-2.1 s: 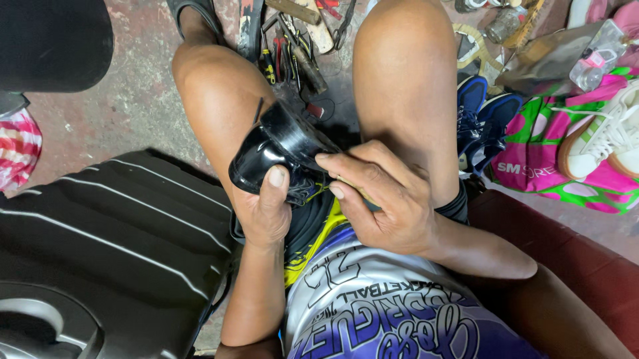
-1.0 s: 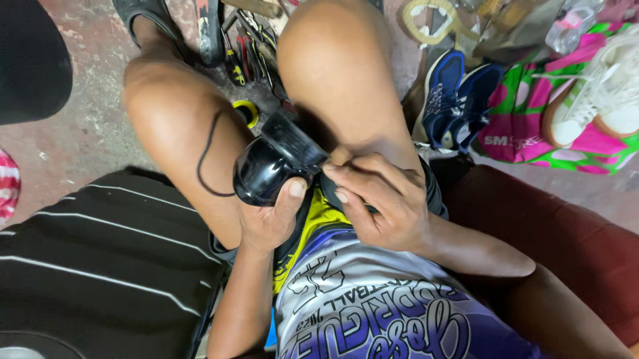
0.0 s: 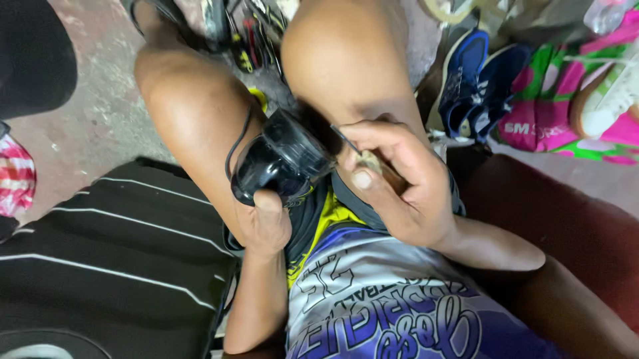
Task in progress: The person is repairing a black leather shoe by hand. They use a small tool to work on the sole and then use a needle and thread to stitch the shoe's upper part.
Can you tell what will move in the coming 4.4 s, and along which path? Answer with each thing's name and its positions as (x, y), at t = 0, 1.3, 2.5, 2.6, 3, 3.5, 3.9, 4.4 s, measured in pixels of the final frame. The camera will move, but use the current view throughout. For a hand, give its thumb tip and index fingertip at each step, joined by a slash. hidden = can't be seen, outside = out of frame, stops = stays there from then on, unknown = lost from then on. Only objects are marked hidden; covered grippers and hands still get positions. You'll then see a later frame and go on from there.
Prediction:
black leather shoe: (280, 158) (310, 140) (277, 130) (268, 128) (261, 121) (264, 119) (264, 118) (259, 119)
wooden-handled awl: (367, 162) (420, 154) (403, 169) (405, 171) (408, 186) (390, 188) (383, 188) (383, 190)
left hand: (296, 178)/(286, 144) (386, 195)/(386, 156) (346, 183)/(339, 160) (348, 184)/(341, 162) (336, 182)/(327, 162) (333, 184)/(325, 160) (331, 185)/(322, 160) (327, 185)/(313, 159)
right hand: (357, 172)/(349, 131) (366, 190)/(401, 125) (354, 194)/(395, 150) (353, 193)/(396, 150) (387, 184)/(391, 160) (382, 185)/(377, 166) (386, 187)/(374, 169) (386, 195)/(379, 174)

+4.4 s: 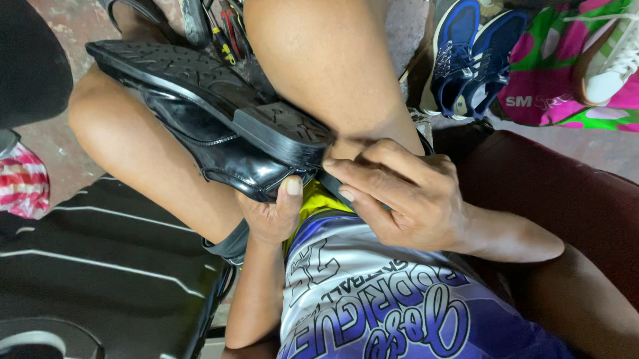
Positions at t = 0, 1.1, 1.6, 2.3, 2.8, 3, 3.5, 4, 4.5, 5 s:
black leather shoe: (218, 117) (221, 114) (219, 111) (220, 110) (220, 111) (220, 114) (215, 109) (208, 115) (201, 114) (202, 114)
wooden-handled awl: (344, 179) (340, 176) (333, 173) (329, 172) (323, 169) (312, 165) (343, 167) (332, 169) (321, 164) (315, 163)
left hand: (297, 179)/(283, 152) (299, 177)/(291, 153) (303, 176)/(291, 152) (311, 171)/(303, 152) (313, 170)/(307, 150) (323, 177)/(312, 153) (317, 175)/(308, 157) (322, 173)/(302, 148) (321, 171)/(299, 140) (325, 168)/(304, 136)
right hand: (351, 185)/(336, 163) (347, 183)/(329, 160) (343, 180)/(325, 160) (337, 178)/(321, 156) (329, 174)/(316, 151) (325, 182)/(304, 155) (350, 168)/(332, 148) (346, 178)/(323, 155) (338, 171)/(311, 149) (329, 174)/(303, 147)

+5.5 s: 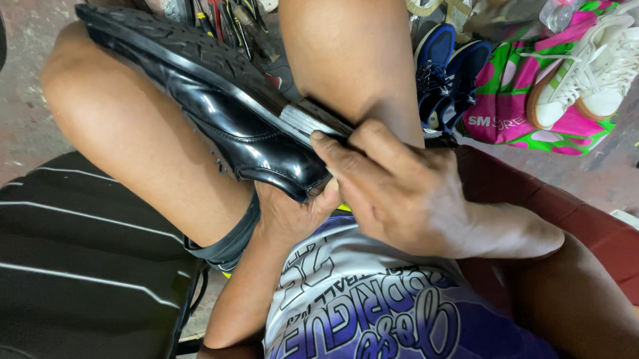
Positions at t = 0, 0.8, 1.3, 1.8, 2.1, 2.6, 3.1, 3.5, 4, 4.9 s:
black leather shoe: (220, 102) (220, 105) (221, 100) (246, 119) (262, 146) (256, 198) (218, 197) (244, 150) (263, 152) (268, 159)
wooden-handled awl: (327, 152) (349, 167) (329, 148) (397, 117) (393, 135) (370, 142) (309, 156) (382, 148) (372, 177) (342, 198)
left hand: (346, 175)/(314, 129) (352, 175)/(301, 110) (346, 170)/(313, 122) (322, 185)/(304, 152) (306, 228)/(211, 121) (172, 216)/(223, 148) (141, 210)/(185, 163) (207, 160)/(224, 115) (217, 165)/(229, 116) (218, 174)/(236, 125)
right hand: (347, 173)/(329, 140) (363, 179)/(343, 150) (349, 169)/(326, 133) (394, 130)/(374, 105) (381, 149)/(363, 123) (322, 171)/(336, 124) (276, 181)/(283, 140) (365, 146)/(371, 110) (354, 176)/(353, 145) (331, 199)/(316, 177)

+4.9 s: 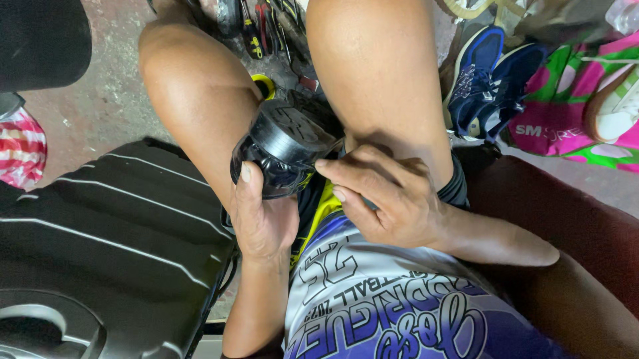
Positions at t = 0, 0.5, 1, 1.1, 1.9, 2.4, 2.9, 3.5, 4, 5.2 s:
black leather shoe: (283, 148) (283, 148) (282, 149) (281, 149) (280, 148) (281, 148) (281, 147) (281, 134) stops
wooden-handled awl: (349, 185) (335, 182) (331, 179) (331, 179) (325, 173) (323, 171) (323, 170) (353, 178) (348, 180) (338, 172)
left hand: (236, 157)/(257, 117) (248, 162)/(262, 123) (257, 167)/(264, 134) (258, 168)/(263, 136) (265, 168)/(266, 140) (269, 167)/(269, 139) (273, 167)/(271, 139) (290, 179)/(271, 139) (321, 168)/(295, 141) (321, 167)/(298, 141)
right hand: (340, 187)/(324, 164) (338, 190)/(324, 165) (338, 182)/(324, 161) (335, 184)/(323, 161) (335, 185)/(320, 158) (334, 183)/(319, 156) (336, 181)/(322, 156) (356, 178)/(345, 158) (348, 180)/(342, 165) (344, 175)/(337, 156)

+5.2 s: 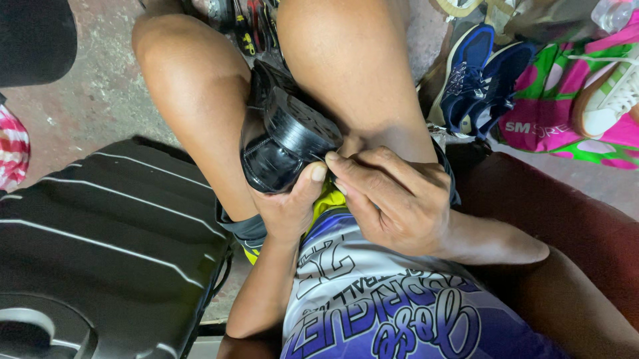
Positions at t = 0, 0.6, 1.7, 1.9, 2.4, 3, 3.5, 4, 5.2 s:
black leather shoe: (285, 132) (285, 130) (277, 116) (283, 110) (283, 112) (284, 113) (285, 115) (280, 116) (284, 111)
wooden-handled awl: (339, 172) (336, 169) (369, 185) (362, 172) (358, 174) (355, 171) (347, 168) (364, 175) (354, 162)
left hand: (321, 166)/(298, 139) (323, 166)/(299, 138) (313, 177)/(304, 150) (311, 165)/(302, 139) (313, 170)/(302, 142) (314, 169)/(303, 140) (325, 173)/(316, 149) (314, 174)/(309, 150) (342, 178)/(329, 153)
right hand: (345, 174)/(339, 155) (342, 172)/(337, 153) (374, 183)/(370, 164) (364, 175)/(362, 157) (364, 177)/(359, 157) (360, 174)/(356, 154) (354, 175)/(347, 154) (369, 174)/(359, 154) (365, 173)/(357, 150)

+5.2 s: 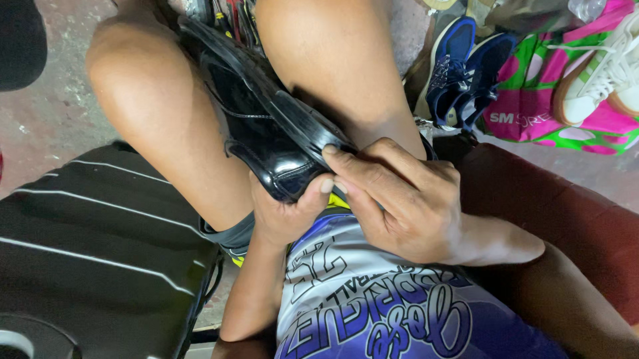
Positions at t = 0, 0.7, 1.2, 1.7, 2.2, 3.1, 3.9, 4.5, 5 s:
black leather shoe: (265, 115) (247, 118) (255, 106) (251, 105) (249, 106) (242, 105) (242, 108) (238, 110) (237, 177)
wooden-handled awl: (337, 167) (384, 184) (380, 179) (367, 176) (358, 176) (370, 185) (363, 183) (419, 149) (408, 145)
left hand: (327, 181)/(313, 155) (325, 185)/(300, 152) (330, 177)/(309, 149) (329, 176)/(309, 148) (342, 184)/(319, 152) (336, 186)/(318, 159) (340, 186)/(321, 154) (334, 186)/(314, 154) (236, 241)/(195, 153)
right hand: (349, 177)/(339, 154) (380, 178)/(375, 158) (379, 179)/(371, 158) (372, 178)/(363, 158) (361, 177)/(356, 156) (374, 184)/(368, 166) (372, 183)/(361, 166) (398, 149)/(403, 108) (400, 157)/(395, 139)

